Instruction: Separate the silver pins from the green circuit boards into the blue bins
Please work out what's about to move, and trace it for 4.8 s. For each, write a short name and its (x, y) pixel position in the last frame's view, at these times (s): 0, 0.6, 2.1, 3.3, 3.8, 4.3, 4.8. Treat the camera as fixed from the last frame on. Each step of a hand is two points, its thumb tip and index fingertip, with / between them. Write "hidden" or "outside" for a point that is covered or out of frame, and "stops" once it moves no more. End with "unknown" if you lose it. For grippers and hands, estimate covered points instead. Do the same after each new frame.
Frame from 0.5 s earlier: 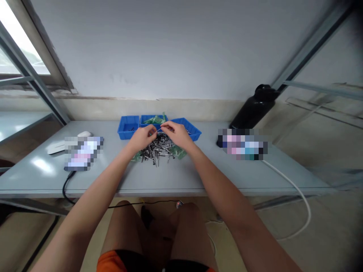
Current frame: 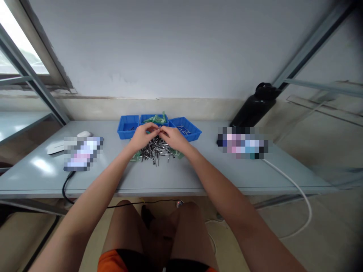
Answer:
silver pin: (159, 130) (159, 129) (158, 127) (173, 125) hidden hidden hidden
left hand: (159, 131)/(159, 131) (159, 130)/(158, 130) (154, 126)/(155, 126) (151, 143)/(154, 145) (159, 144)/(161, 143) (156, 139)/(158, 140) (156, 131)/(157, 130)
right hand: (159, 133)/(158, 136) (160, 130)/(159, 132) (168, 131)/(162, 133) (175, 125)/(169, 125) (165, 133)/(159, 134) (163, 136)/(157, 136) (161, 133)/(159, 136)

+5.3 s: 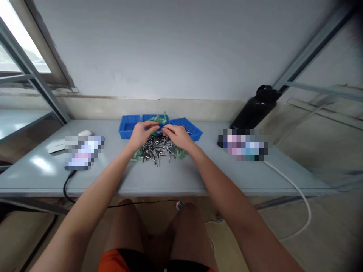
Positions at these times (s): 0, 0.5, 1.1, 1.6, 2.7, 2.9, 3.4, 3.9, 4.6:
left hand: (159, 127)/(160, 126) (161, 128)/(162, 127) (160, 134)/(161, 135) (160, 133)/(163, 133) (160, 130)/(162, 130) (162, 131)/(163, 130) (159, 134)/(161, 134) (159, 130)/(160, 131) (161, 134)/(162, 135)

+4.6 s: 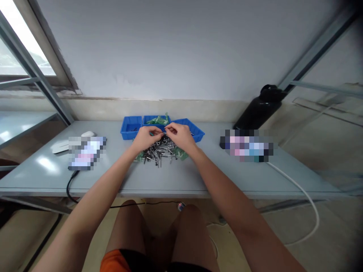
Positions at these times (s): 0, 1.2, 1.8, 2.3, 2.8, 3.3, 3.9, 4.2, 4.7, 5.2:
silver pin: hidden hidden hidden hidden hidden (162, 133) (163, 132) (164, 133) (168, 125) (162, 131)
left hand: (162, 134)/(163, 135) (159, 139)/(161, 139) (159, 140)/(162, 139) (159, 140)/(161, 141) (161, 140)/(163, 139) (158, 133)/(160, 135) (159, 133)/(160, 134) (159, 135)/(161, 136) (157, 128)/(157, 130) (160, 131)/(160, 132)
right hand: (167, 130)/(164, 131) (166, 142)/(165, 143) (166, 137)/(165, 138) (165, 143)/(164, 142) (167, 135)/(163, 133) (166, 134)/(164, 133) (167, 130)/(163, 132) (167, 130)/(164, 131) (168, 127)/(166, 129) (163, 134)/(162, 134)

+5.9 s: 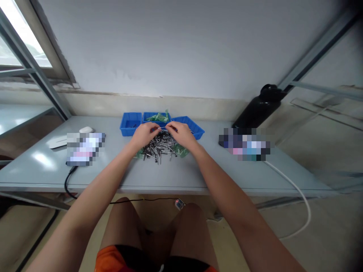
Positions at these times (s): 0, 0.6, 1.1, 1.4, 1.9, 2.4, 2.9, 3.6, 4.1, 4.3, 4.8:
right hand: (167, 127)/(164, 130) (164, 129)/(161, 132) (163, 129)/(162, 132) (162, 131)/(162, 137) (166, 128)/(164, 131) (165, 129)/(163, 130) (164, 130)/(163, 129) (166, 129)/(163, 131) (167, 128)/(164, 129) (166, 129)/(164, 130) (163, 133)/(163, 138)

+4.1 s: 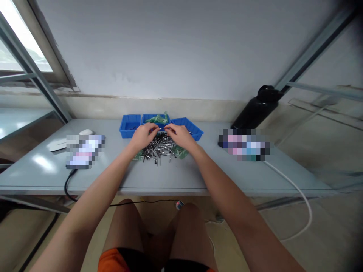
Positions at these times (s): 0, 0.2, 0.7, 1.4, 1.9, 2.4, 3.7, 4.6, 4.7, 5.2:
left hand: (159, 129)/(159, 130) (158, 128)/(160, 129) (162, 132)/(163, 131) (158, 132)/(161, 131) (157, 130)/(158, 131) (155, 127)/(157, 128) (158, 139)/(160, 140) (159, 139)/(161, 140) (159, 139)/(161, 140) (160, 133)/(162, 134)
right hand: (166, 130)/(163, 130) (165, 130)/(163, 132) (162, 134)/(162, 139) (162, 130)/(161, 134) (166, 126)/(164, 128) (164, 130)/(163, 130) (170, 132)/(167, 131) (169, 141)/(167, 142) (169, 141)/(167, 141) (166, 134)/(161, 134)

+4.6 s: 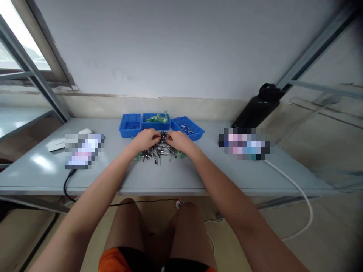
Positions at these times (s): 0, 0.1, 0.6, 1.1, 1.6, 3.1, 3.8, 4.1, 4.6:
left hand: (158, 138)/(161, 139) (158, 138)/(161, 140) (160, 133)/(162, 133) (159, 127)/(161, 128) (159, 126)/(162, 125) (159, 130)/(160, 129) (160, 127)/(162, 127) (161, 132)/(162, 132) (161, 129)/(162, 129)
right hand: (169, 140)/(167, 141) (169, 140)/(167, 141) (166, 133)/(161, 134) (166, 127)/(165, 128) (162, 129)/(160, 131) (164, 127)/(163, 128) (162, 132)/(162, 135) (163, 129)/(162, 131) (164, 128)/(163, 132)

